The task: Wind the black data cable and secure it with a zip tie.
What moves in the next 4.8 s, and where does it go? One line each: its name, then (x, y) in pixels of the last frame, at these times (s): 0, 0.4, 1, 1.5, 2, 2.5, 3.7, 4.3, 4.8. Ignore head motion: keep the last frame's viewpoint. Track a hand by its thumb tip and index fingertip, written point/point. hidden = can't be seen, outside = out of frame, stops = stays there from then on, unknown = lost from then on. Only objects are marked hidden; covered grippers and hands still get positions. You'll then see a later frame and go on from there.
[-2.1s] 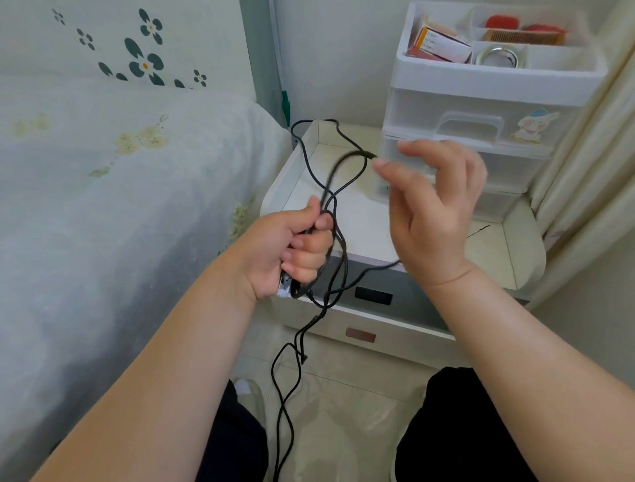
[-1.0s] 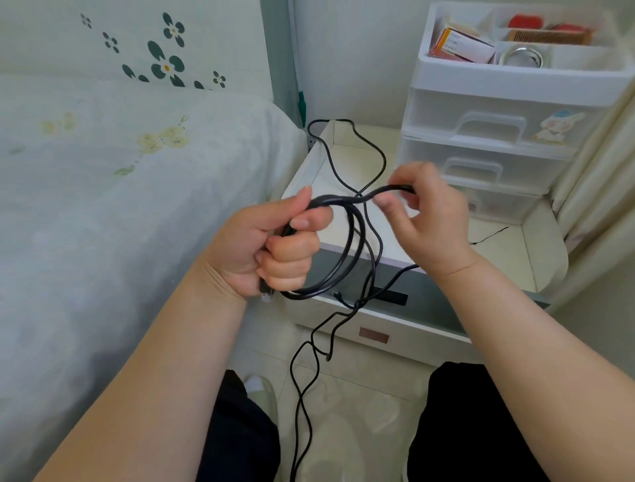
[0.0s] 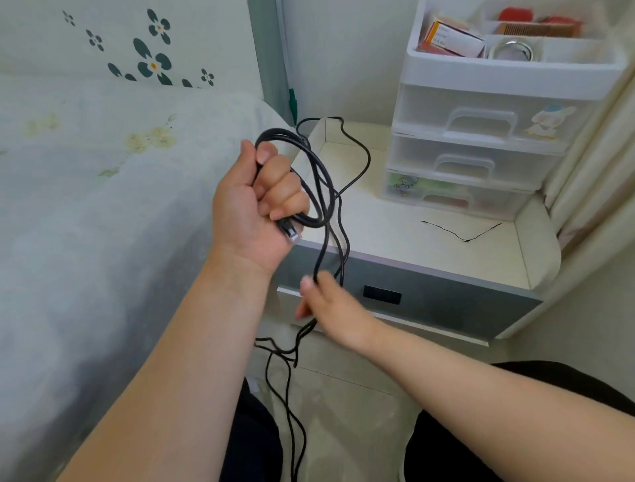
black data cable: (308, 194) (288, 213) (315, 203) (339, 264) (360, 260) (362, 252) (273, 235) (296, 247) (322, 262)
left hand: (257, 143)/(264, 165) (246, 138)/(266, 163) (330, 192)/(339, 213) (351, 219)/(347, 251) (364, 215)/(356, 233) (352, 191)/(357, 222) (227, 181)/(241, 196) (286, 175)/(297, 214) (333, 211)/(328, 262)
right hand: (302, 276)/(301, 299) (322, 276)/(326, 299) (334, 287)/(343, 286) (343, 237)/(356, 229) (358, 207)/(347, 211) (363, 184)/(352, 214) (322, 290)/(316, 282) (322, 261)/(316, 265) (337, 249)/(344, 246)

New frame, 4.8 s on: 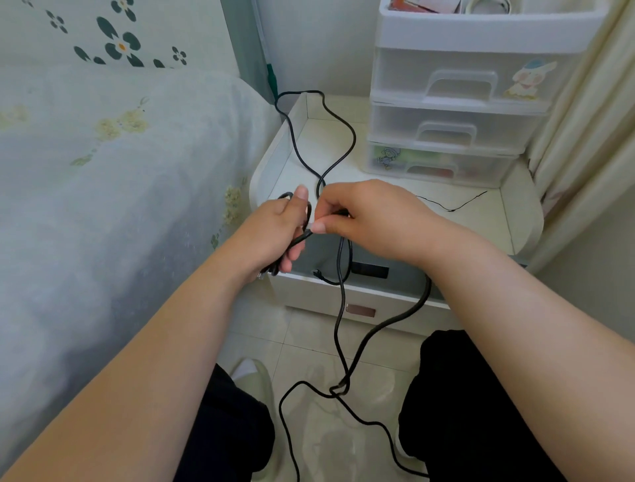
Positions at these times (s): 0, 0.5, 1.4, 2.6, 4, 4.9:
black data cable: (298, 237) (326, 237) (313, 214) (245, 196) (307, 242) (298, 207)
left hand: (307, 185)/(305, 237) (313, 176)/(302, 208) (285, 167)/(276, 197) (201, 163)/(208, 178) (315, 181)/(292, 218) (269, 153)/(277, 181)
right hand: (310, 222)/(319, 219) (318, 183)/(289, 210) (324, 187)/(324, 190) (296, 240)/(278, 244) (309, 179)/(309, 168) (318, 172)/(322, 194)

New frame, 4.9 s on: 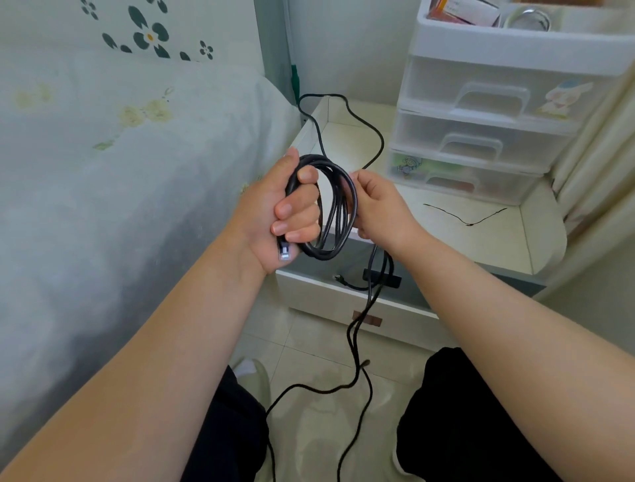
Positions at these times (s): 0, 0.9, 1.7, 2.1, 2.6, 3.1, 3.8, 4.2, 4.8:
black data cable: (322, 209) (275, 190) (322, 217) (343, 247) (344, 247) (345, 237) (286, 191) (263, 189) (282, 199)
left hand: (300, 151)/(308, 180) (221, 119)/(257, 153) (351, 173)/(337, 226) (385, 237)/(354, 234) (354, 179)/(341, 223) (326, 154)/(326, 212) (242, 138)/(239, 176) (202, 142)/(220, 176) (269, 125)/(281, 170)
right hand: (344, 175)/(347, 197) (309, 242)/(304, 240) (332, 230)/(361, 215) (349, 216)/(355, 205) (356, 193)/(355, 198) (374, 158)/(364, 194) (326, 233)/(314, 205) (317, 239)/(302, 230) (333, 273)/(321, 260)

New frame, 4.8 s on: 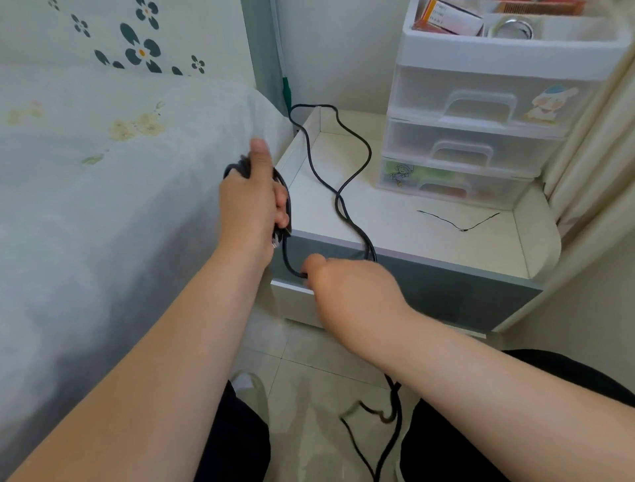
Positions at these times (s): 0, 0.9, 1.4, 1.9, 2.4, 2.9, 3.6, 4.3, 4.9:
black data cable: (273, 209) (354, 265) (346, 237) (346, 232) (350, 229) (354, 242) (356, 237) (290, 193) (300, 163)
left hand: (257, 135)/(271, 179) (361, 176)/(357, 242) (324, 166)/(333, 209) (351, 182)/(327, 209) (357, 194)/(353, 219) (326, 161)/(343, 220) (347, 169)/(344, 219) (241, 158)/(261, 167) (325, 146)/(329, 180)
right hand: (327, 283)/(314, 269) (345, 217)/(377, 215) (338, 231)/(325, 238) (344, 211)/(367, 221) (340, 203)/(342, 222) (341, 211)/(355, 227) (402, 157)/(392, 196) (317, 261)/(310, 270) (325, 284)/(325, 269)

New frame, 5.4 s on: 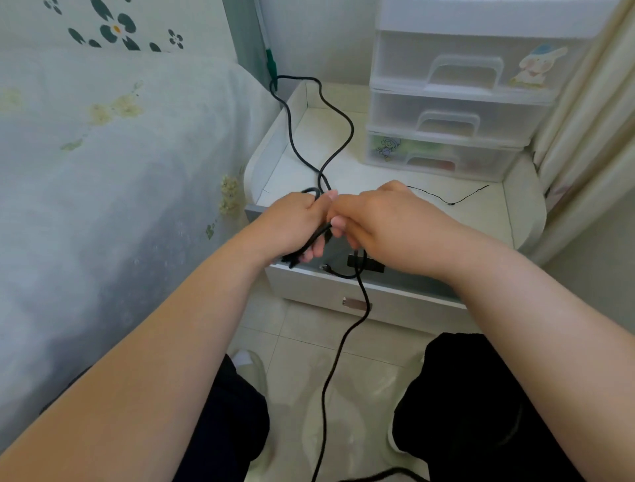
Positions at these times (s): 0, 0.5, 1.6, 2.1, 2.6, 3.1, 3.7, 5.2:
black data cable: (313, 234) (332, 241) (280, 188) (245, 172) (289, 196) (322, 248) (322, 221) (264, 204)
left hand: (332, 188)/(328, 235) (339, 168)/(333, 227) (249, 168)/(252, 165) (193, 145)/(237, 159) (321, 172)/(314, 212) (338, 172)/(329, 236) (306, 167)/(305, 200) (268, 139)/(261, 182)
right hand: (335, 212)/(339, 230) (333, 180)/(368, 204) (315, 253)/(319, 235) (297, 284)/(289, 269) (330, 243)/(325, 261) (329, 207)/(377, 210) (341, 181)/(323, 162) (291, 229)/(293, 231)

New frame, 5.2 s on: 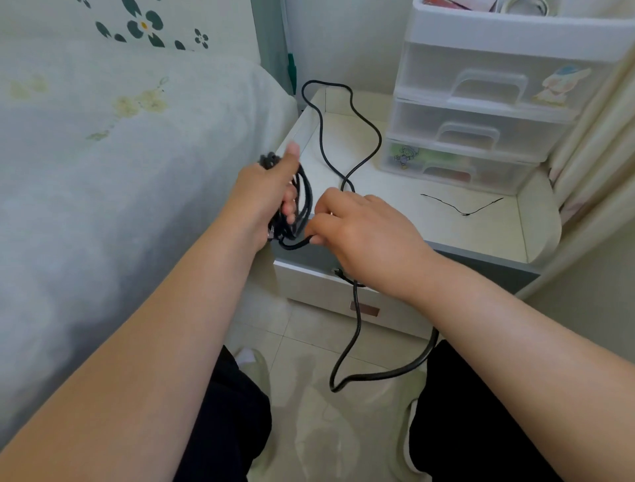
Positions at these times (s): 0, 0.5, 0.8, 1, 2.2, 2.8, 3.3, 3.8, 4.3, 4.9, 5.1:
black data cable: (293, 204) (307, 222) (319, 239) (326, 252) (350, 240) (299, 189) (253, 181) (284, 178) (326, 221) (341, 235) (343, 227)
left hand: (300, 141)/(290, 182) (333, 169)/(314, 215) (331, 170)/(329, 234) (333, 169)/(328, 246) (357, 187)/(367, 225) (248, 140)/(258, 171) (196, 134)/(217, 169) (274, 118)/(271, 163) (325, 143)/(326, 222) (374, 214)/(358, 227) (363, 193)/(359, 219)
right hand: (320, 229)/(319, 232) (310, 238)/(351, 223) (313, 238)/(343, 196) (321, 237)/(357, 222) (363, 190)/(385, 213) (341, 246)/(334, 246) (337, 259)/(321, 246) (316, 217)/(306, 229) (327, 198)/(337, 210) (332, 179)/(359, 189) (343, 166)/(364, 185)

